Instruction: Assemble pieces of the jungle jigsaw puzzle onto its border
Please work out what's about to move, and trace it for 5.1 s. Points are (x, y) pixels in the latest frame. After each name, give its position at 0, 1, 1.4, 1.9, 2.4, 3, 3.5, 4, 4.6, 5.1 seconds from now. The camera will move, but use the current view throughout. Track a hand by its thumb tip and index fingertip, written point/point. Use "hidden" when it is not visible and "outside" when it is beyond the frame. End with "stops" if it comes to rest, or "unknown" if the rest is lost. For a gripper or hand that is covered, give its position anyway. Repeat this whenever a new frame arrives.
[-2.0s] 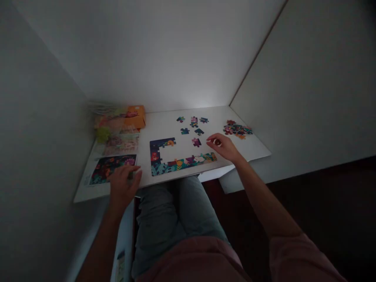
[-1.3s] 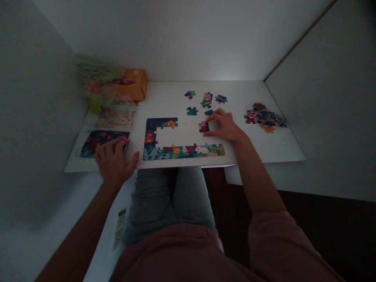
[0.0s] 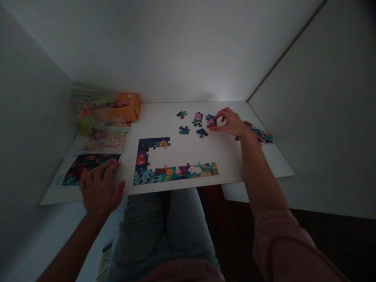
dark blue corner puzzle piece: (201, 133) (202, 131) (198, 127) (198, 125) (196, 131) (193, 129) (193, 128) (189, 129) stops
right hand: (207, 130)/(214, 123) (200, 137)/(202, 129) (197, 134)/(198, 126) (198, 126)/(201, 124) (195, 135)/(196, 130) (193, 136)/(188, 133) (193, 133)/(191, 128) (198, 119)/(201, 113) unknown

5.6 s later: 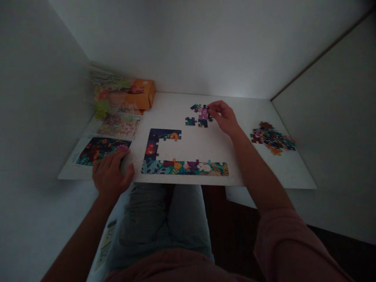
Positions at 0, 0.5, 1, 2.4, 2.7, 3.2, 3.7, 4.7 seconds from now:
dark blue corner puzzle piece: (203, 123) (203, 123) (203, 123) (203, 123) (203, 123) (203, 123) (209, 116) (208, 120)
light pink puzzle piece: (203, 114) (203, 115) (221, 109) (216, 109) stops
right hand: (205, 109)/(208, 109) (203, 112)/(208, 110) (223, 104)/(223, 106) (211, 121)/(215, 115) (213, 113)/(217, 112) (204, 129)/(205, 122) (207, 114)/(206, 109) (204, 117)/(208, 116)

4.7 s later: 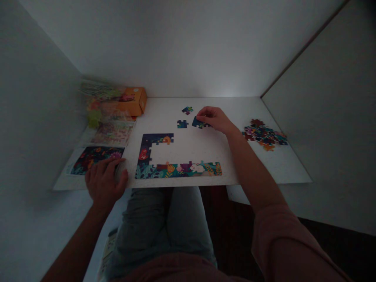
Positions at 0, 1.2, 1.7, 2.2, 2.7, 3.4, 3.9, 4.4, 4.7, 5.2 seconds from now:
green and purple puzzle piece: (187, 110) (188, 111) (192, 114) (203, 113) (194, 126) (195, 134) (200, 135) (215, 156) stops
left hand: (125, 169)/(122, 159) (127, 170)/(127, 160) (128, 170)/(128, 160) (127, 170)/(127, 159) (127, 168)/(123, 158) (141, 183)/(148, 174) (161, 186)/(168, 171) (206, 191)/(214, 175) (216, 184)/(223, 170) (217, 184)/(222, 167)
right hand: (194, 119)/(199, 118) (189, 116)/(192, 110) (193, 116)/(199, 112) (200, 114)/(210, 116) (192, 124)/(197, 120) (189, 134)/(197, 131) (197, 132)/(200, 129) (211, 154)/(216, 151) (210, 154)/(214, 151) (213, 146)/(216, 146)

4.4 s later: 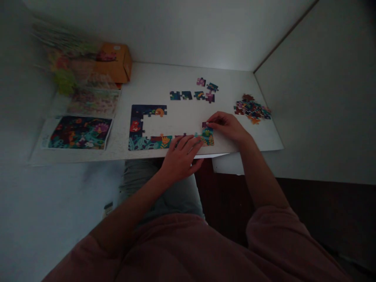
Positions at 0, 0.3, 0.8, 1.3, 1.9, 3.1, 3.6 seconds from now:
magenta puzzle piece: (210, 97) (210, 97) (210, 97) (209, 98) (207, 104) (204, 113) (204, 117)
left hand: (198, 159)/(207, 144) (207, 154)/(214, 140) (208, 153)/(213, 138) (207, 155)/(213, 138) (207, 154)/(213, 135) (207, 153)/(208, 137) (211, 154)/(208, 136)
right hand: (205, 125)/(208, 124) (203, 125)/(206, 124) (206, 118)/(208, 119) (206, 104)/(211, 98) (204, 100)/(206, 98) (202, 109)/(205, 107) (202, 117)/(204, 113)

